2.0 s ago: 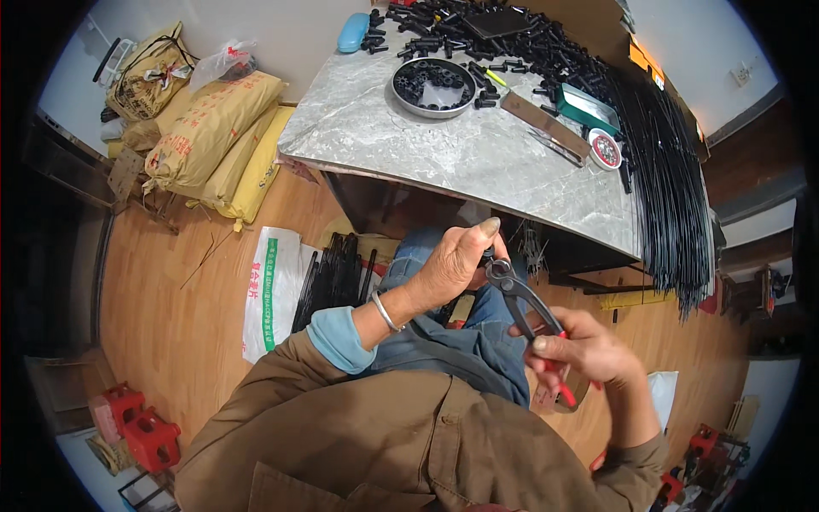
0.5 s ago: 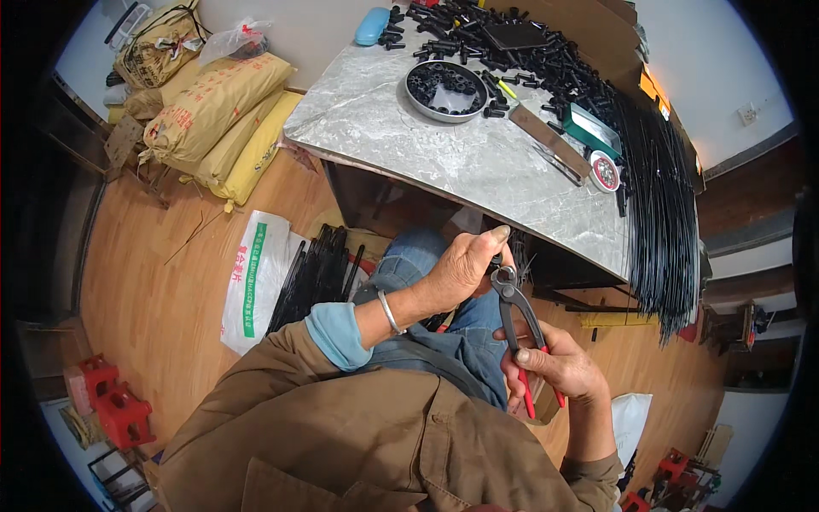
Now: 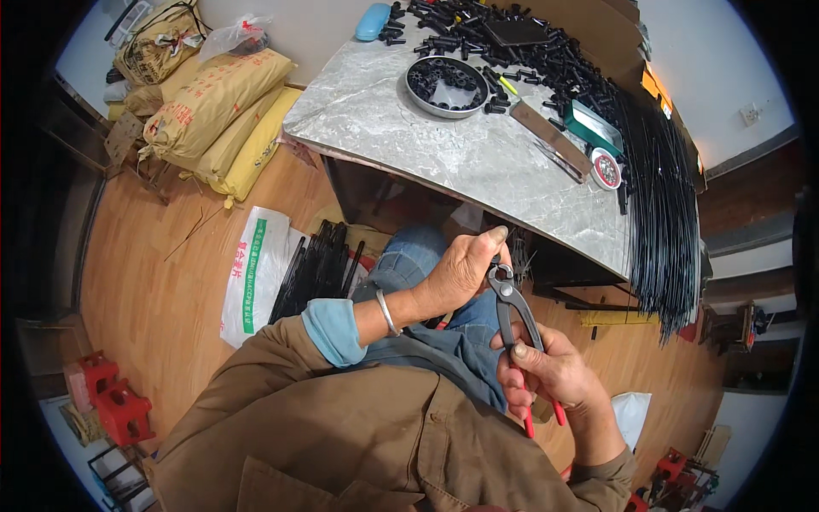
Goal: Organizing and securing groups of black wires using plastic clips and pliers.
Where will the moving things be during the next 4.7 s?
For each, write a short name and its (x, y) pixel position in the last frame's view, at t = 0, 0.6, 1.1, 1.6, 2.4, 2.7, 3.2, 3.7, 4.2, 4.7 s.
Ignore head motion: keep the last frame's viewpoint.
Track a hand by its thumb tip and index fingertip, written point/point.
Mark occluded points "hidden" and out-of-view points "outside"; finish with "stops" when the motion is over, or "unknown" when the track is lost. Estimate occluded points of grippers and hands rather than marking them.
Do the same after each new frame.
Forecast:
red-handled pliers: (522, 340) (527, 325) (534, 325) (515, 294) (547, 177) (552, 182) stops
black rib bundle with plastic cap: (494, 262) (489, 261) (496, 267) (489, 260) (319, 279) hidden hidden hidden hidden hidden
left hand: (499, 229)/(500, 279) (492, 221)/(496, 269) (496, 228)/(497, 272) (500, 233)/(497, 254) (322, 222)/(316, 228) (385, 226)/(379, 215) (497, 177)/(495, 158) (476, 157)/(483, 144) (468, 154)/(474, 141) (468, 154)/(474, 140)
right hand: (514, 348)/(497, 344) (519, 335)/(509, 327) (524, 339)/(515, 330) (515, 322)/(522, 302) (553, 191)/(567, 176) (580, 174)/(585, 169) (641, 184)/(645, 187) (633, 180)/(635, 178) (636, 179)/(636, 178) (667, 171)/(667, 171)

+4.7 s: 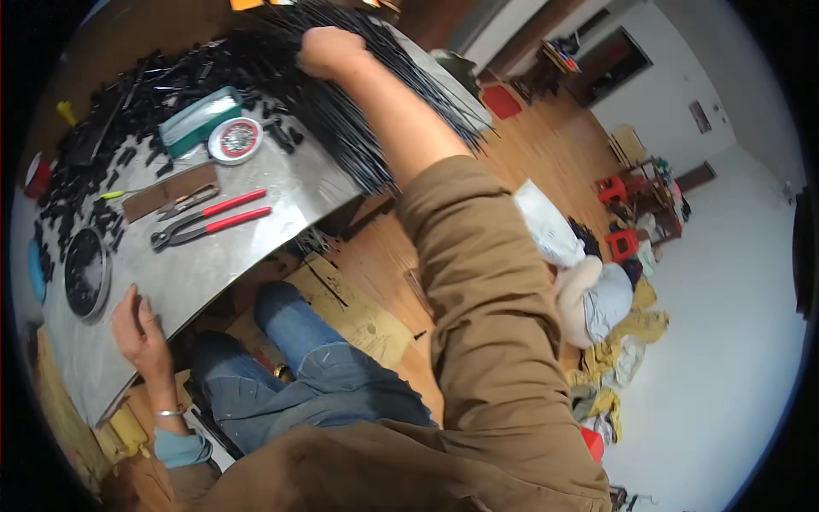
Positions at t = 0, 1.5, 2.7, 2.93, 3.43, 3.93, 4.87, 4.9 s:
bundle of long black ribs: (326, 77) hidden (89, 160) (92, 153) (103, 150) (108, 151) (69, 190) (68, 190)
single black rib: hidden hidden (129, 80) outside (277, 84) (133, 133) hidden hidden
right hand: (312, 57)/(319, 54) (87, 231)/(103, 235) (184, 161)/(183, 178) outside (282, 90)/(294, 92) (197, 219)/(196, 210) (249, 213)/(242, 189) (254, 210)/(247, 185)

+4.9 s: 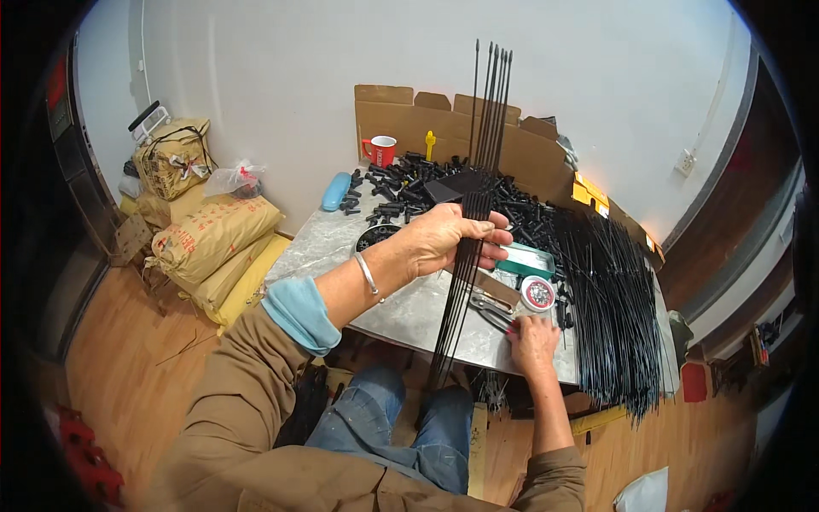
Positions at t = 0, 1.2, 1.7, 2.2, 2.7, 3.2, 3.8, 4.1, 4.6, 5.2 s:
bundle of long black ribs: (473, 220) (460, 305) (457, 314) (458, 306) (461, 307) (456, 316) (458, 321) stops
left hand: (494, 223)/(503, 223) (463, 329)/(467, 326) (449, 365)/(470, 309) (482, 276)/(489, 274) (485, 280)/(494, 276) (485, 280)/(493, 278) (487, 285)/(496, 285) (487, 286)/(495, 285) (491, 290)/(501, 290) (497, 293)/(506, 291)
right hand: (510, 335)/(519, 318) (487, 237)/(475, 233) (465, 292)/(454, 289) (472, 315)/(461, 298) (523, 250)/(522, 250) (515, 285)/(522, 285) (518, 292)/(514, 282) (517, 295)/(514, 283) (523, 288)/(525, 293) (525, 280)/(525, 286)

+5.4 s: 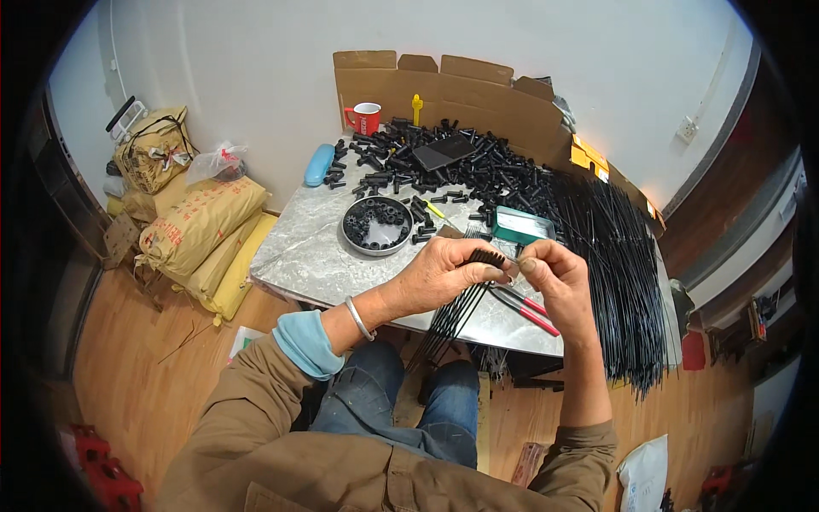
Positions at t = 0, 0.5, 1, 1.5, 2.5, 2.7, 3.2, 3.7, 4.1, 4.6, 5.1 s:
bundle of long black ribs: (458, 310) (463, 308) (462, 307) (472, 299) (461, 309) (459, 308) (455, 305) (457, 308) (459, 311) stops
thin silver wire: (511, 260) (508, 260) (497, 253) (503, 277) (511, 307) (499, 314) (470, 331) (495, 319) (514, 310) (516, 317) (518, 324)
left hand: (496, 273)/(506, 270) (498, 278)/(511, 272) (494, 277)/(506, 275) (466, 334)/(476, 297) (450, 356)/(468, 297) unknown
right hand: (522, 262)/(521, 266) (517, 262)/(523, 267) (508, 248)/(510, 254) (505, 247)/(507, 246) (495, 248)/(491, 243) (495, 250)/(490, 244) (493, 247)/(489, 242) (496, 246)/(495, 242) (496, 243)/(494, 240) (503, 239)/(502, 233) (527, 218)/(528, 216)

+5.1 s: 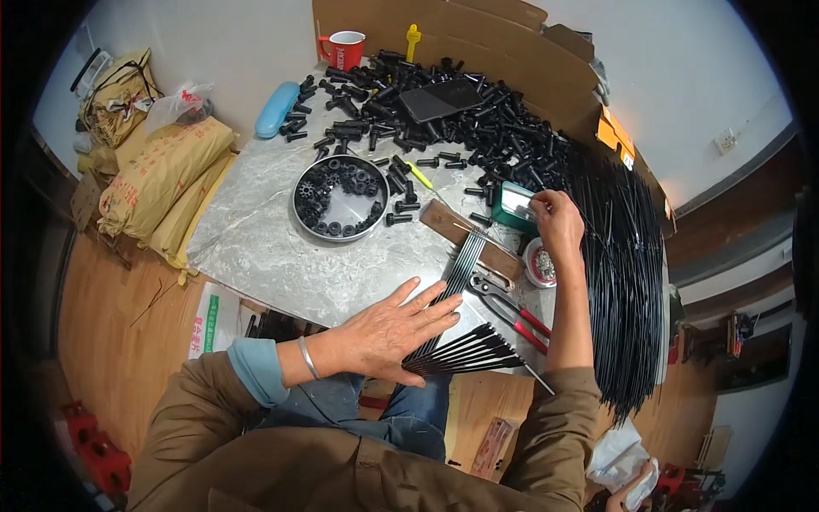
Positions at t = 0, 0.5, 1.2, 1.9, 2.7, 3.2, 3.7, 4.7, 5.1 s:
bundle of long black ribs: (442, 326) (439, 329) (437, 333) (437, 331) (440, 329) (327, 258) (401, 416) (403, 348) (419, 407)
thin silver wire: (509, 347) (503, 353) (493, 361) (493, 359) (505, 342) hidden hidden hidden hidden
thin silver wire: hidden (533, 210) (490, 243) (481, 239) hidden hidden hidden hidden hidden
right hand: (536, 200)/(537, 197) (544, 213)/(545, 211) (522, 251)/(520, 247) (515, 246)/(513, 242) (491, 263)/(485, 241) (385, 310)/(371, 307) (376, 429)/(385, 426) (364, 425)/(361, 409) (390, 432)/(387, 416)

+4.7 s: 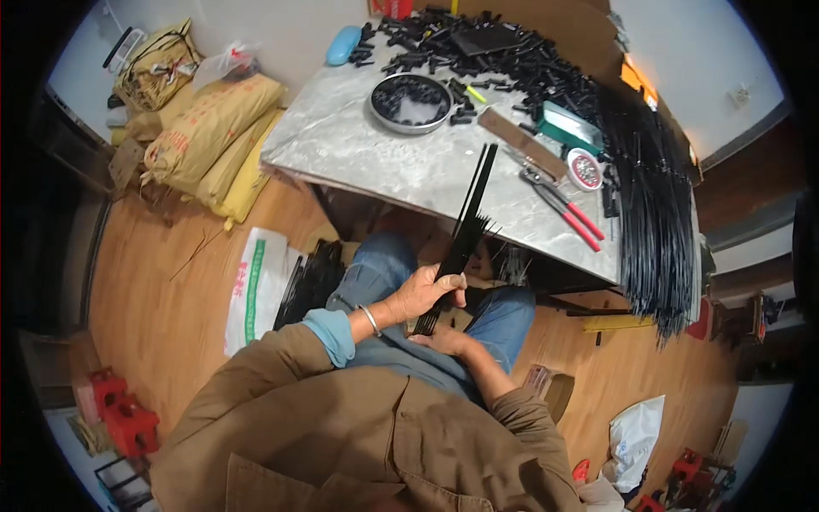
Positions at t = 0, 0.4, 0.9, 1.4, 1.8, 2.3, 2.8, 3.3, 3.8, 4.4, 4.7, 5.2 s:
bundle of long black ribs: (457, 256) (480, 290) (467, 322) (462, 318) (468, 309) (459, 311) (470, 302) (477, 298) (473, 305) (445, 321) stops
black plastic tube clip: hidden hidden hidden hidden hidden hidden hidden hidden hidden (426, 243) (435, 226) (445, 223)
left hand: (464, 280)/(464, 290) (503, 289)/(498, 300) (487, 267)/(502, 286) (485, 276)/(498, 270) (488, 276)/(495, 281) (480, 280)/(482, 285) (544, 87)/(540, 88) (557, 82)/(554, 80) (511, 111)/(506, 102) (445, 259)/(448, 257) (460, 239)/(465, 240) (468, 237)/(472, 236)
right hand: (412, 346)/(409, 333) (441, 346)/(438, 333) (669, 344)/(575, 300) (518, 275)/(519, 273) (525, 278)/(525, 266) (467, 286)/(459, 285) (469, 286)/(454, 279) (478, 283)/(462, 279) (479, 282)/(463, 280) (461, 283)/(447, 280) (461, 289)/(452, 283) (465, 284)/(454, 285)

